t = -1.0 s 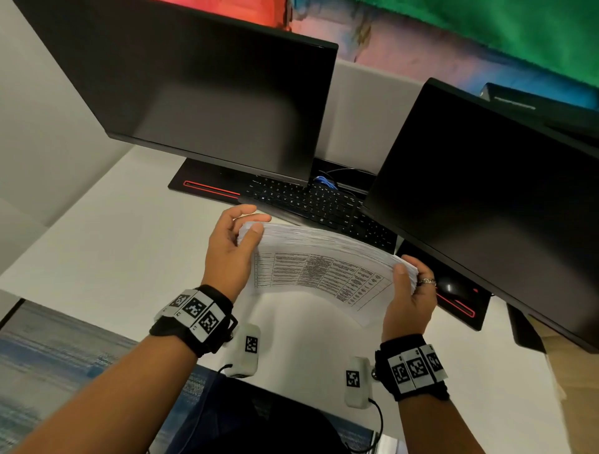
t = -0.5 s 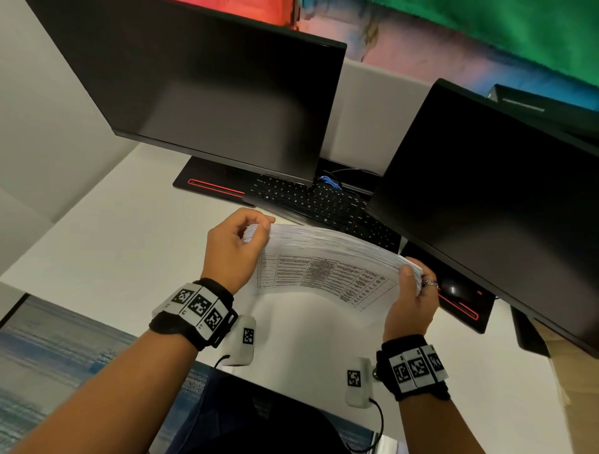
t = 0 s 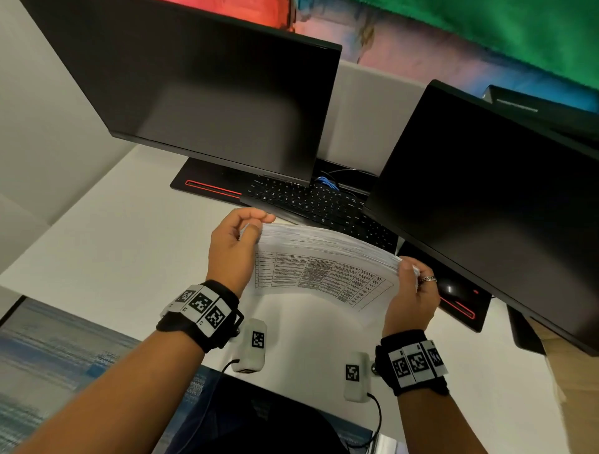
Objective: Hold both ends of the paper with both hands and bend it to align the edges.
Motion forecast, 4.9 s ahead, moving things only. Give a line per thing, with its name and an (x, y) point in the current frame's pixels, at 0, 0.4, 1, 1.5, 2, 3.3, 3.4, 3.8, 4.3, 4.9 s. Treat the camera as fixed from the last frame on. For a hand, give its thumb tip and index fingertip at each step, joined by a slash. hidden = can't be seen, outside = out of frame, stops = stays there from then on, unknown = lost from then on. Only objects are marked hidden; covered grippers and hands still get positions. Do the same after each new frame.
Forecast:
stack of printed white paper: (322, 269) (323, 268) (323, 267) (322, 272) (326, 261) (317, 259) (316, 252) (307, 232) (310, 225) (312, 241)
left hand: (258, 223)/(267, 217) (253, 221)/(264, 214) (266, 230)/(257, 209) (282, 271)/(265, 241) (277, 256)/(269, 245) (274, 252)/(263, 247) (274, 240)/(263, 238) (287, 199)/(278, 145) (270, 220)/(265, 204) (282, 238)/(272, 223)
right hand: (406, 264)/(401, 260) (409, 259)/(400, 260) (387, 261)/(410, 248) (370, 278)/(393, 255) (379, 270)/(396, 262) (376, 259)/(407, 237) (367, 252)/(396, 221) (326, 225)/(335, 216) (343, 235)/(360, 218) (338, 261)/(357, 250)

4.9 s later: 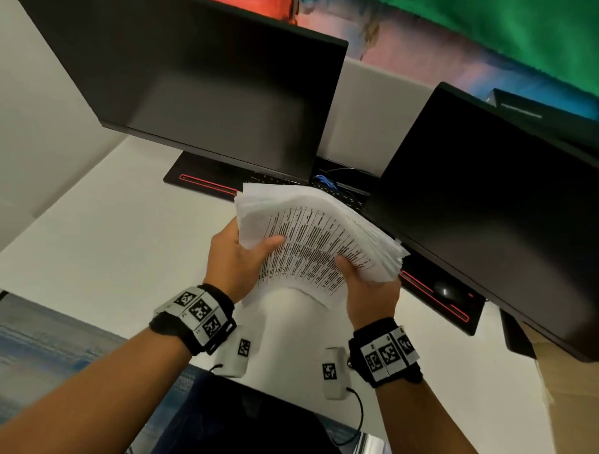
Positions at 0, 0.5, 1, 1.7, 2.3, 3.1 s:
stack of printed white paper: (311, 243) (312, 257) (310, 258) (310, 250) (270, 249) (188, 243)
left hand: (280, 240)/(270, 223) (256, 212)/(266, 209) (283, 255)/(267, 215) (283, 240)/(277, 223) (241, 245)/(232, 226) (151, 222)/(152, 223)
right hand: (336, 264)/(357, 253) (372, 248)/(377, 234) (338, 269)/(366, 242) (332, 258)/(347, 243) (296, 253)/(308, 244) (218, 251)/(224, 259)

